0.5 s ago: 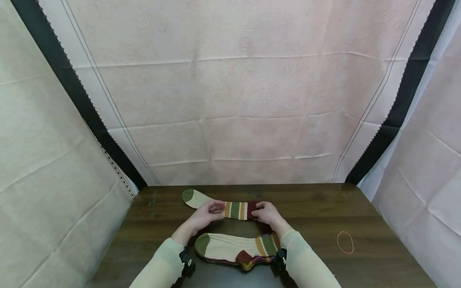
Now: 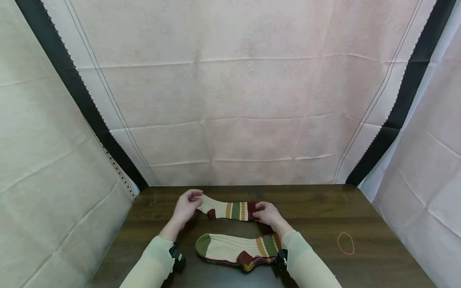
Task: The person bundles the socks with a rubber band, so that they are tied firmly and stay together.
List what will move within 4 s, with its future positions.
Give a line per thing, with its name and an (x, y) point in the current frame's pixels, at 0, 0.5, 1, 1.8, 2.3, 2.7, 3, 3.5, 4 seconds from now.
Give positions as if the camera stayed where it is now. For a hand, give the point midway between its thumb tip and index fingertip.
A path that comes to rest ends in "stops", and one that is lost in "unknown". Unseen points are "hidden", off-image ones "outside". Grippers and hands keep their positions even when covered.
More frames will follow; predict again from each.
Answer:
cream striped sock with green toe: (223, 210) (222, 209) (222, 209) (223, 209) (224, 210) (227, 210) (234, 218) (246, 230) (251, 238)
left hand: (201, 196) (186, 194) (186, 195) (186, 196) (186, 197) (185, 198) (190, 207) (200, 220) (203, 229)
right hand: (252, 211) (252, 212) (253, 212) (253, 212) (259, 206) (266, 204) (275, 211) (290, 223) (296, 228)

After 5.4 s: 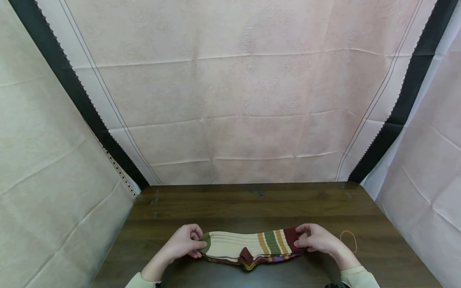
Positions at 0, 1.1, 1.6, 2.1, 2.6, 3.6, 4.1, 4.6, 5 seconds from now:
cream striped sock with green toe: (251, 244) (247, 240) (243, 234) (246, 235) (235, 233) (232, 233) (230, 231) stops
stack of colorful striped socks: (250, 254) (247, 247) (242, 240) (245, 240) (240, 236) stops
yellow rubber band: (349, 241) (349, 241) (349, 241) (349, 241) (348, 240) (345, 238) (338, 239) (314, 228) (309, 234)
left hand: (204, 242) (201, 238) (198, 228) (239, 218) (273, 244) (265, 241) (263, 237) stops
right hand: (294, 237) (288, 232) (282, 227) (289, 226) (330, 236) (340, 247) (337, 242) (316, 222) (309, 225)

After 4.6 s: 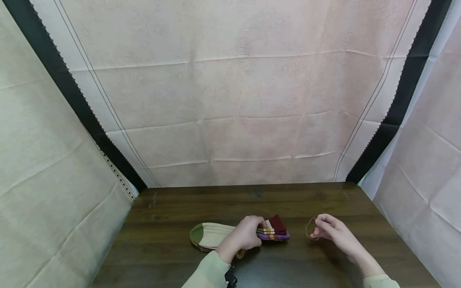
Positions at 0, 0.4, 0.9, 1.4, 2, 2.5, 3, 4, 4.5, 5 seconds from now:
yellow rubber band: (312, 229) (307, 234) (297, 235) (276, 225) (264, 231) (262, 230) (263, 225) (255, 221) (257, 225) (257, 227)
left hand: (262, 237) (262, 237) (261, 236) (260, 238) (261, 231) (260, 237) (253, 226) (248, 211) stops
right hand: (314, 223) (307, 226) (295, 229) (273, 224) (262, 227) (261, 227) (264, 220) (255, 234) (258, 232) (257, 230)

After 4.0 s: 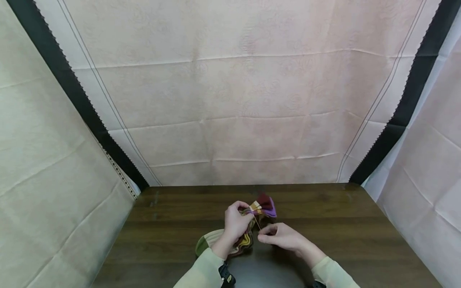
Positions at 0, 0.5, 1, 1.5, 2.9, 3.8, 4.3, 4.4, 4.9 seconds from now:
yellow rubber band: (256, 222) (259, 226) (259, 228) (258, 228) (266, 231) (262, 229) (262, 222) (260, 218) (268, 227)
left hand: (249, 211) (250, 213) (250, 213) (250, 210) (257, 221) (250, 216) (243, 211) (245, 211) (258, 224)
right hand: (256, 235) (259, 233) (258, 231) (254, 232) (264, 229) (262, 242) (270, 212) (271, 211) (274, 210)

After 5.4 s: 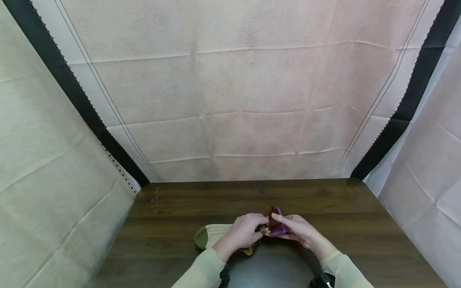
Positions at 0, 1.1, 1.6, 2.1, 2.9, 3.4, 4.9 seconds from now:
yellow rubber band: (280, 223) (280, 222) (282, 225) (281, 229) (280, 231) (277, 228) (274, 236)
left hand: (266, 230) (266, 232) (264, 235) (264, 236) (264, 235) (266, 236) (261, 246)
right hand: (271, 219) (274, 222) (275, 226) (273, 226) (272, 230) (272, 230) (268, 235)

